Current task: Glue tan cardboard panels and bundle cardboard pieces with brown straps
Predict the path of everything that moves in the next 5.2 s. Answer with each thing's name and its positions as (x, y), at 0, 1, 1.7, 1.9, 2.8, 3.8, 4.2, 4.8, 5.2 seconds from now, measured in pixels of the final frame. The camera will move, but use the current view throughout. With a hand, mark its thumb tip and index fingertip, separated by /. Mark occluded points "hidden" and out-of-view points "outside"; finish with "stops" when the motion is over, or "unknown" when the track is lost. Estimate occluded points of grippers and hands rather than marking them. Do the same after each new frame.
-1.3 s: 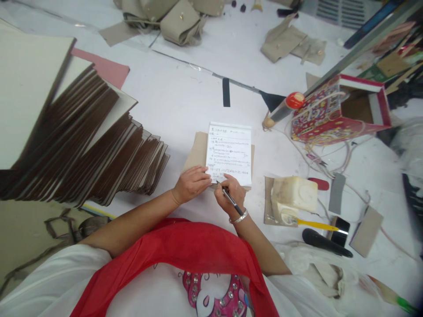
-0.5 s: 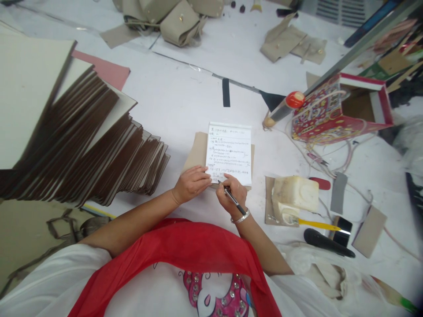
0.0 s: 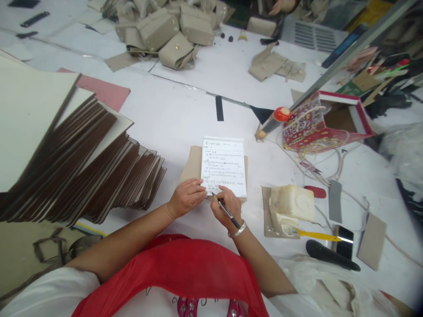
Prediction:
black and silver pen: (227, 212) (236, 198) (262, 238) (244, 214) hidden (177, 262) (221, 260) (231, 210) (230, 211)
left hand: (204, 198)/(207, 196) (203, 196)/(209, 196) (203, 188)/(207, 178) (204, 188)/(209, 179) (205, 232)/(205, 223) (152, 274)/(170, 248) outside (199, 205)/(200, 203) (202, 195)/(203, 194)
right hand: (217, 198)/(217, 199) (231, 203)/(223, 195) (247, 219)/(238, 205) (231, 202)/(227, 195) unknown

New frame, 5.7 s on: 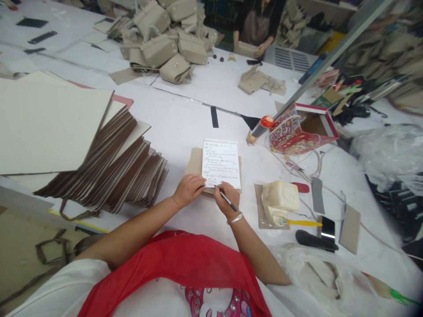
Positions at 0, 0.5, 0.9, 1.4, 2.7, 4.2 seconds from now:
black and silver pen: (227, 199) (229, 200) (231, 196) (230, 198) (228, 198) (249, 202)
right hand: (218, 188)/(216, 190) (221, 189)/(218, 190) (221, 186)/(220, 186) (220, 188)/(219, 190) (220, 188)/(218, 190) (238, 191)/(237, 188)

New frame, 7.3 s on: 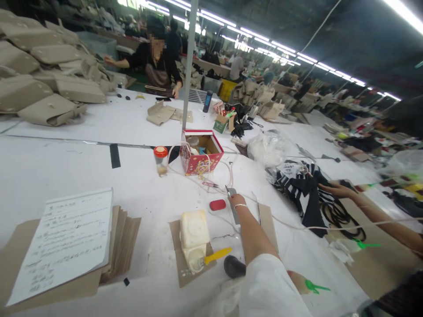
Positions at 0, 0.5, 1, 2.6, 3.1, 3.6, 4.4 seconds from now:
white notepad: (67, 240) (67, 240) (67, 240) (157, 205) (191, 193) (213, 185) (213, 185)
right hand: (229, 197)/(231, 200) (200, 174)/(200, 181) (175, 184)/(177, 190) (156, 207)/(157, 206) unknown

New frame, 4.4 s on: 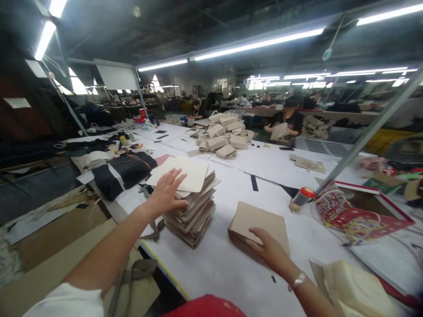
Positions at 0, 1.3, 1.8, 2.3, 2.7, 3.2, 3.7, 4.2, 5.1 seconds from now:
yellow-handled glue brush: outside outside outside outside outside (256, 220) (266, 210) (273, 230) (295, 294)
cream-faced panel: (180, 173) (239, 293) (242, 291) stops
tan cardboard panel: (260, 227) (260, 227) (260, 227) (260, 227) (260, 227) (260, 227) (260, 227) (260, 227) (249, 243)
left hand: (186, 204)/(185, 179) (222, 316)/(232, 306) (225, 316)/(233, 307) (226, 314)/(234, 302) (241, 310)/(246, 291) (258, 253)/(262, 244) (258, 253)/(263, 246) (258, 244)/(259, 241) (242, 263)/(241, 254)
right hand: (249, 242)/(248, 233) outside outside outside outside (249, 216)/(250, 220) (264, 207)/(263, 210) unknown

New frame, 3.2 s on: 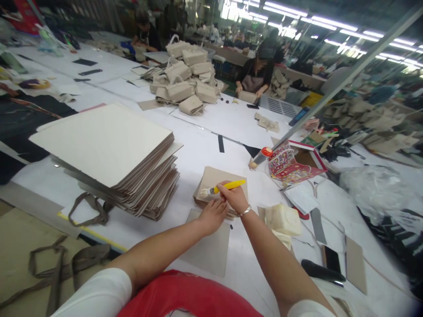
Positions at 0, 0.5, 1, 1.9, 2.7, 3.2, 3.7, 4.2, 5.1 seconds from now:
yellow-handled glue brush: (225, 187) (235, 172) (241, 192) (257, 252) (230, 250) (229, 248) (228, 248) (224, 246) (210, 223)
tan cardboard panel: (222, 185) (222, 185) (222, 185) (216, 211) (204, 236) stops
left hand: (224, 216)/(228, 206) (224, 215)/(229, 208) (224, 207)/(225, 203) (209, 239)/(208, 227) (183, 232)/(181, 236) (183, 231)/(181, 235) (184, 232)/(181, 236) (182, 232)/(179, 233) (196, 246)/(200, 239)
right hand: (218, 185)/(218, 188) (233, 170)/(232, 173) unknown

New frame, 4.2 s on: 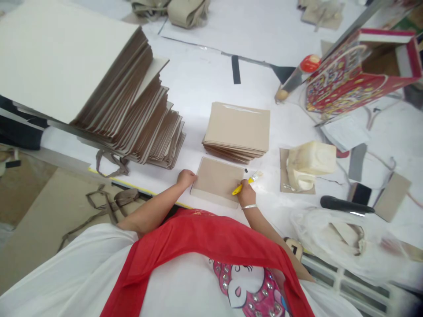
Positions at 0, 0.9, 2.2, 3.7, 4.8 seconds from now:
yellow-handled glue brush: (241, 187) (223, 166) (348, 237) (291, 210) (266, 193)
narrow beige strip: hidden hidden hidden (252, 208) (237, 187)
left hand: (198, 177)/(196, 178) (212, 187)/(216, 181) (212, 190)/(214, 183) (243, 204)/(240, 204) (227, 186)/(222, 182)
right hand: (241, 186)/(242, 185) (217, 162)/(216, 163) (354, 240)/(350, 235) (273, 209)/(281, 204) (261, 192)/(263, 187)

